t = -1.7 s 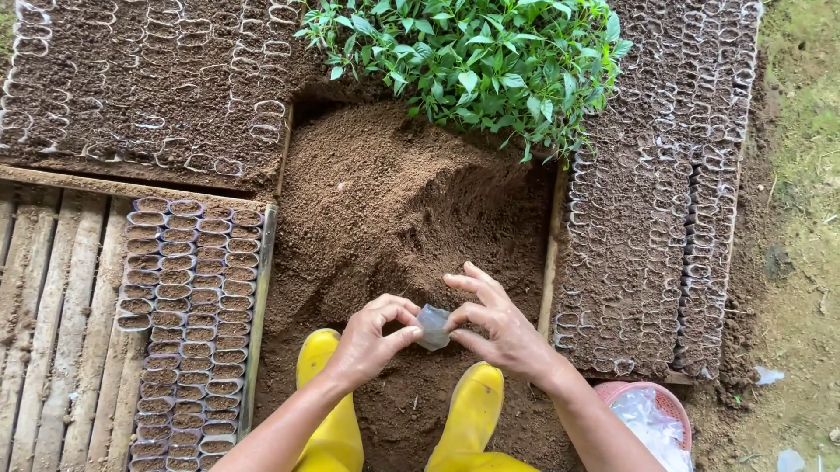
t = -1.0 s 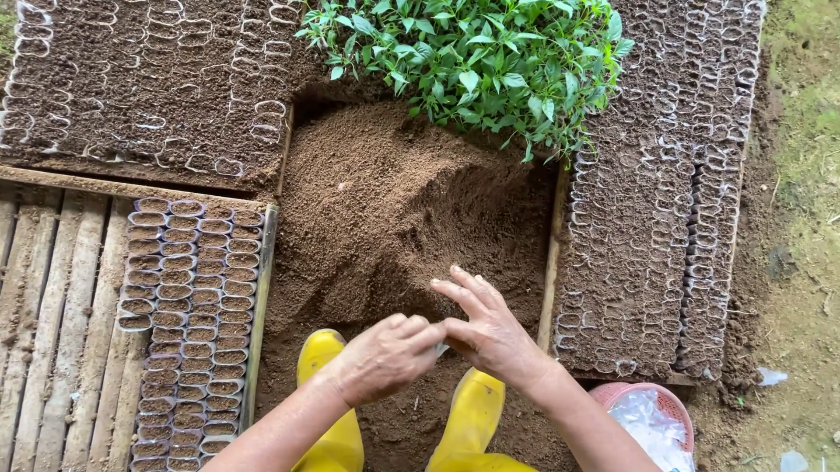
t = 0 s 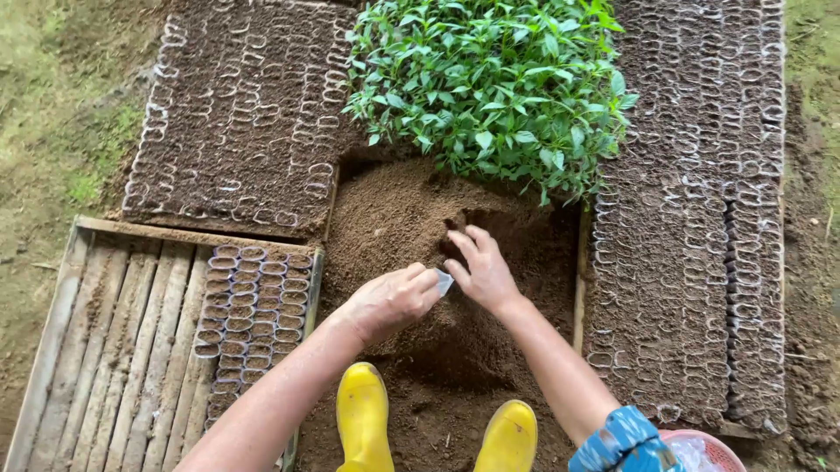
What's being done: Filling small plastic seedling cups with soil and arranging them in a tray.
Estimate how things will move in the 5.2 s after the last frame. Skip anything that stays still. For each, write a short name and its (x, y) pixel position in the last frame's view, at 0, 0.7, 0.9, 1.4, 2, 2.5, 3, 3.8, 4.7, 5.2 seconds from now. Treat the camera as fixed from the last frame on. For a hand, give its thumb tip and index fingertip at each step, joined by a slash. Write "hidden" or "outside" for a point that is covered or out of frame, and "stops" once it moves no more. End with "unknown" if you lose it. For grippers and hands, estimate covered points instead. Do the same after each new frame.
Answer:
small translucent plastic seedling cup: (442, 282) (467, 286) (471, 283) (465, 283) (458, 283) (462, 282) (454, 286) (449, 282) (495, 357) (544, 416)
left hand: (425, 288)/(432, 293) (448, 293)/(454, 296) (454, 293)/(461, 297) (451, 291)/(461, 289) (442, 289)/(445, 297) (449, 294)/(450, 300) (442, 293)/(443, 299) (438, 284)/(436, 294) (511, 378)/(512, 337) (562, 450)/(560, 414)
right hand: (447, 263)/(450, 233) (495, 280)/(490, 273) (503, 272)/(496, 269) (466, 274)/(463, 263) (480, 287)/(481, 282) (478, 269)/(468, 269) (487, 256)/(489, 240) (461, 292)/(451, 269) (544, 413)/(517, 390) (626, 469)/(544, 432)

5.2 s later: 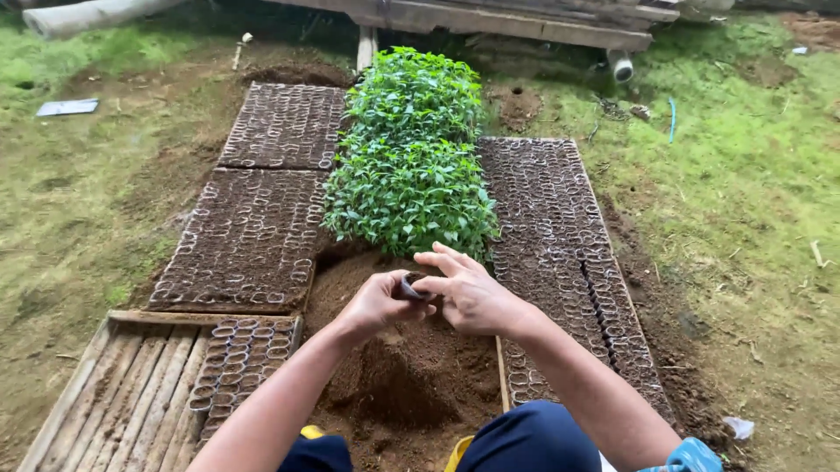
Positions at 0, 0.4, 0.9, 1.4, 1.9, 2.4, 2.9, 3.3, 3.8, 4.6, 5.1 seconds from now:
small translucent plastic seedling cup: (413, 288) (418, 300) (397, 302) (375, 281) (384, 280) (417, 313) (411, 309) (402, 304) (408, 318) (408, 299) (407, 309)
left hand: (427, 311)/(425, 296) (424, 320)/(423, 307) (411, 322)/(416, 302) (388, 293)/(383, 275) (399, 293)/(398, 275) (427, 330)/(427, 305) (421, 323)/(422, 296) (411, 322)/(421, 302) (408, 332)/(413, 322) (419, 321)/(424, 307) (404, 325)/(419, 313)
right hand: (450, 304)/(412, 291) (444, 289)/(440, 280) (435, 309)/(392, 299) (446, 357)/(456, 365) (415, 316)/(410, 313) (447, 248)/(436, 261) (422, 259)/(403, 276) (402, 297)/(404, 305) (428, 312)/(423, 303) (412, 302)/(406, 296) (414, 302)/(406, 302)

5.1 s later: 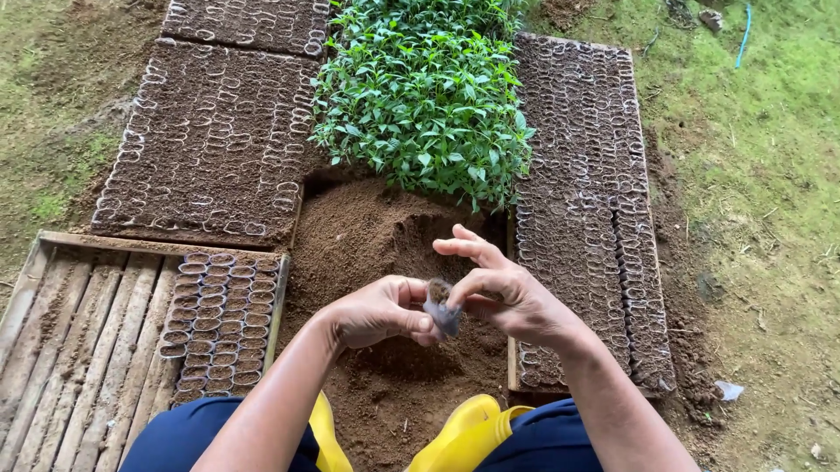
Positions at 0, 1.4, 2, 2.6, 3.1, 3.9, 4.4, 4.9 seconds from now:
small translucent plastic seedling cup: (442, 308) (437, 288) (449, 305) (434, 290) (427, 290) (434, 298) (430, 294) (419, 278)
left hand: (435, 327)/(453, 305) (449, 317)/(450, 289) (457, 332)/(461, 298) (448, 316)/(452, 281) (444, 312)/(450, 282) (446, 321)/(451, 292) (446, 313)/(447, 294) (433, 300)/(434, 263)
right hand: (454, 305)/(447, 308) (475, 232)/(464, 239) (494, 234)/(485, 254) (459, 297)/(434, 289) (454, 298)/(427, 283) (484, 305)/(439, 297) (479, 313)/(431, 296) (458, 251)/(432, 232)

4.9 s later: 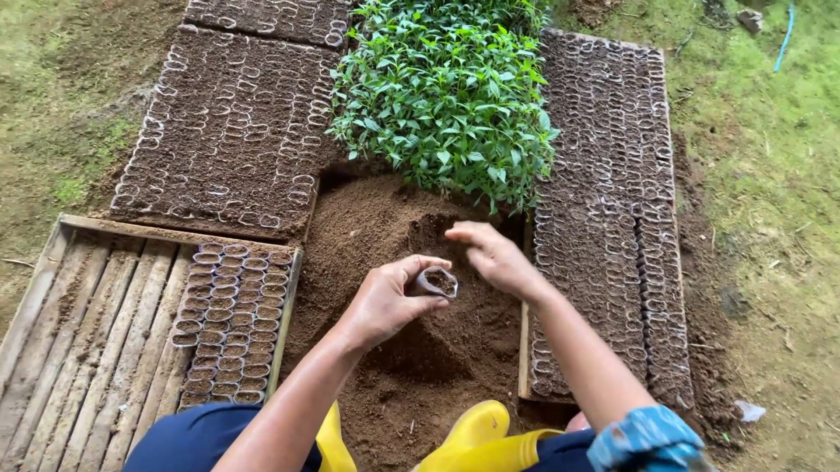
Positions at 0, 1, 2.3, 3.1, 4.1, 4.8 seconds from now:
small translucent plastic seedling cup: (434, 283) (448, 291) (448, 303) (448, 313) (453, 319) (440, 294)
left hand: (448, 306)/(450, 268) (459, 314)/(458, 287) (470, 319)/(463, 311) (470, 333)/(471, 324) (449, 323)/(456, 309) (462, 318)/(461, 288)
right hand: (474, 254)/(448, 234) (500, 242)/(484, 240) (484, 320)/(445, 300) (501, 336)/(445, 308) (467, 295)/(452, 279) (422, 318)/(421, 282)

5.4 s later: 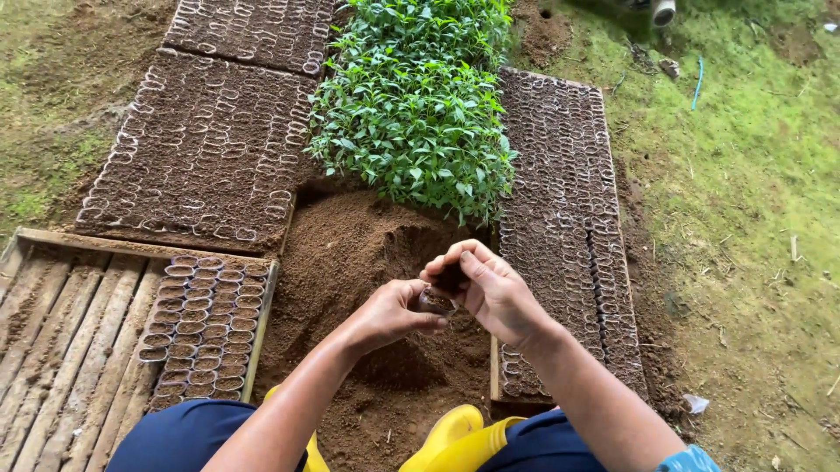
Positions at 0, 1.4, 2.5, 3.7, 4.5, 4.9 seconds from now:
small translucent plastic seedling cup: (434, 303) (429, 309) (448, 303) (421, 289) (434, 309) (429, 309)
left hand: (447, 326)/(443, 310) (447, 318)/(454, 320) (441, 310)/(457, 285) (445, 309)/(443, 284) (448, 334)/(452, 308) (449, 327)/(450, 315)
right hand: (462, 252)/(448, 257) (463, 330)/(430, 299) (464, 304)/(463, 295) (419, 302)/(415, 294) (472, 296)/(442, 271) (481, 321)/(432, 300)

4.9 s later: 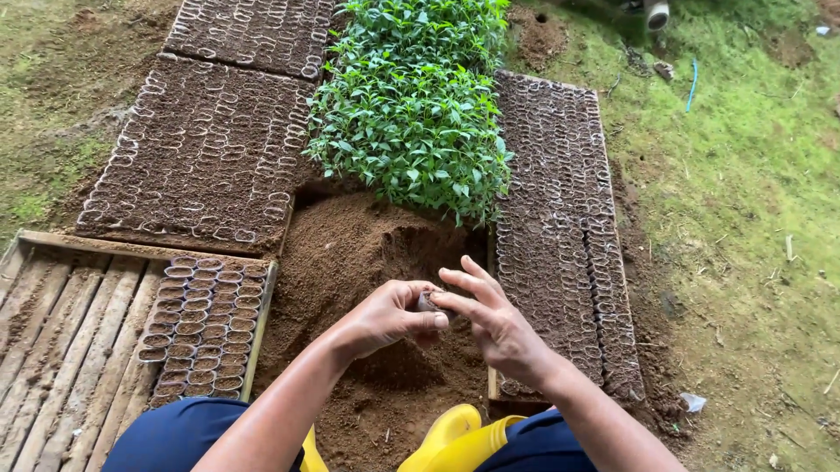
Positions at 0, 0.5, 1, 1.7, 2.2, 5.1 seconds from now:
small translucent plastic seedling cup: (428, 304) (431, 307) (426, 307) (92, 319) (137, 369) hidden
left hand: (448, 322)/(448, 311) (447, 331)/(454, 315) (453, 315)/(454, 305) (117, 320)/(111, 312) (137, 368)/(127, 359) unknown
right hand: (480, 316)/(431, 295) (485, 329)/(436, 295) (484, 339)/(433, 300) (511, 279)/(495, 250) (533, 312)/(512, 273) (640, 465)/(637, 468)

